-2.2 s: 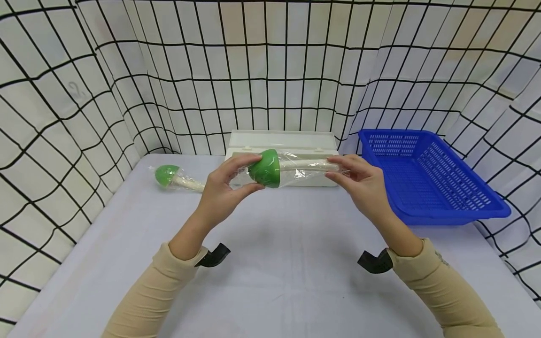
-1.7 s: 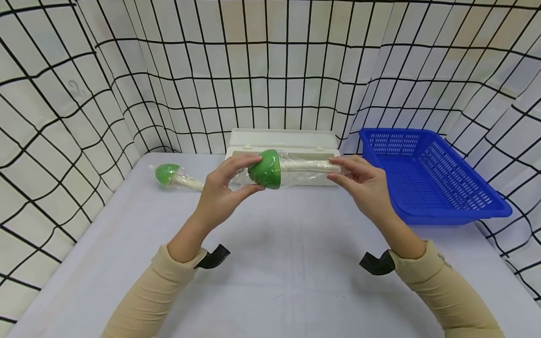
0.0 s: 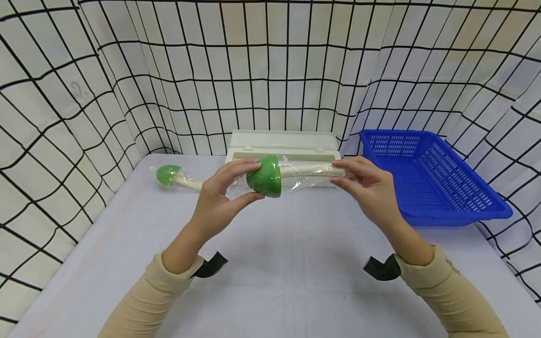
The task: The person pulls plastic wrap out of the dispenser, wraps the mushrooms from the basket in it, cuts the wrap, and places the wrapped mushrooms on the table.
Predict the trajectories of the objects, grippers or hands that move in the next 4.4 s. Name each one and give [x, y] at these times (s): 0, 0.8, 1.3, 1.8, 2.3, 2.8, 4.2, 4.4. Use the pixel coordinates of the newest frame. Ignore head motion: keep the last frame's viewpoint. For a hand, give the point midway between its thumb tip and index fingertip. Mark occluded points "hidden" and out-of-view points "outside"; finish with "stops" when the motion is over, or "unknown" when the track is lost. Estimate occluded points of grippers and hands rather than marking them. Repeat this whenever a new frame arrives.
green-capped toy mushroom: [289, 173] [290, 174] [291, 176] [291, 176] [289, 185] [289, 197] [282, 222] [282, 223]
sheet of clear plastic wrap: [297, 175] [297, 177] [297, 180] [297, 180] [295, 184] [293, 191] [291, 206] [292, 205]
left hand: [249, 184] [248, 187] [248, 189] [248, 189] [248, 196] [250, 202] [257, 213] [257, 213]
right hand: [324, 173] [325, 175] [324, 179] [324, 179] [321, 186] [321, 196] [302, 219] [302, 220]

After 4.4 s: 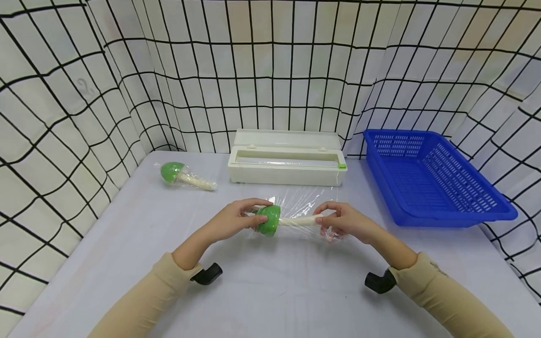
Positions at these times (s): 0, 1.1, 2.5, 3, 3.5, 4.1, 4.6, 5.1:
green-capped toy mushroom: [285, 222] [283, 214] [280, 203] [280, 200] [279, 196] [280, 194] [281, 188] [280, 189]
sheet of clear plastic wrap: [294, 204] [290, 194] [285, 186] [286, 185] [285, 186] [286, 186] stops
left hand: [260, 211] [258, 201] [253, 201] [254, 198] [253, 189] [244, 185] [250, 186] [253, 188]
right hand: [304, 219] [303, 214] [300, 200] [299, 200] [297, 194] [298, 193] [298, 188] [301, 190]

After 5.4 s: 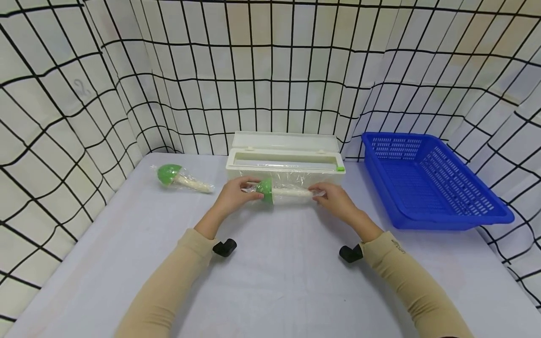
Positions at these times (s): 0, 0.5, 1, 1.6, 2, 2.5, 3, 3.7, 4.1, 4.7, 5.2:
left hand: [252, 188] [252, 190] [255, 189] [256, 189] [254, 178] [277, 174] [305, 167] [328, 170] [327, 167] [325, 166] [319, 166]
right hand: [300, 194] [300, 195] [300, 196] [315, 183] [325, 172] [327, 168] stops

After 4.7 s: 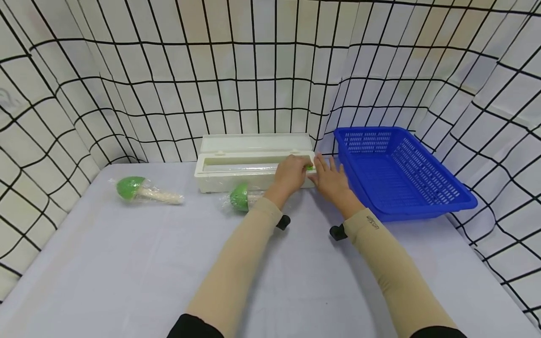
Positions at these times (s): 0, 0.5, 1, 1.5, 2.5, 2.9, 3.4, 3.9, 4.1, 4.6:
small green slide cutter: [309, 168] [304, 168] [302, 169] [301, 168] [299, 169] [298, 169] [296, 170] [294, 170] [293, 170] [288, 169]
left hand: [299, 166] [293, 166] [289, 169] [288, 170] [287, 171] [285, 171] [283, 170] [280, 171] [279, 171] [274, 170]

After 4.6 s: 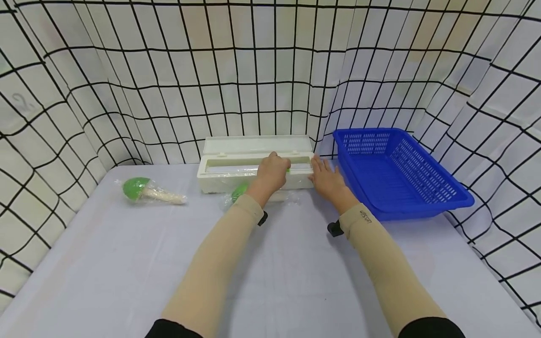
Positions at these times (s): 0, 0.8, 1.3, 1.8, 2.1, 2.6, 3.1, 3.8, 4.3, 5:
small green slide cutter: [288, 169] [273, 170] [259, 170] [244, 170] [239, 170] [234, 171] [229, 172] [226, 169] [226, 172] [208, 173]
left hand: [275, 171] [260, 170] [246, 170] [234, 169] [229, 169] [223, 170] [217, 171] [219, 170] [220, 172] [199, 172]

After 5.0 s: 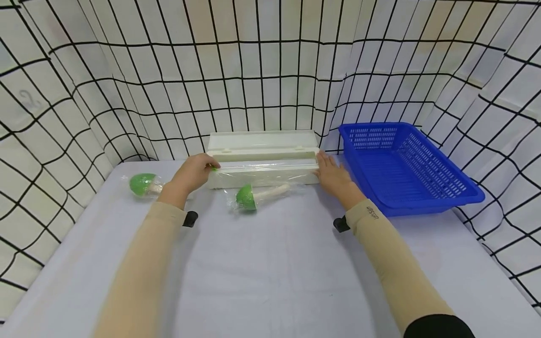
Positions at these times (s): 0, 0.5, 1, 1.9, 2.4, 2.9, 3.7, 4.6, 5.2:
left hand: [204, 168] [202, 168] [199, 169] [203, 172] [206, 175] [205, 176] [203, 182] [207, 196] [214, 202]

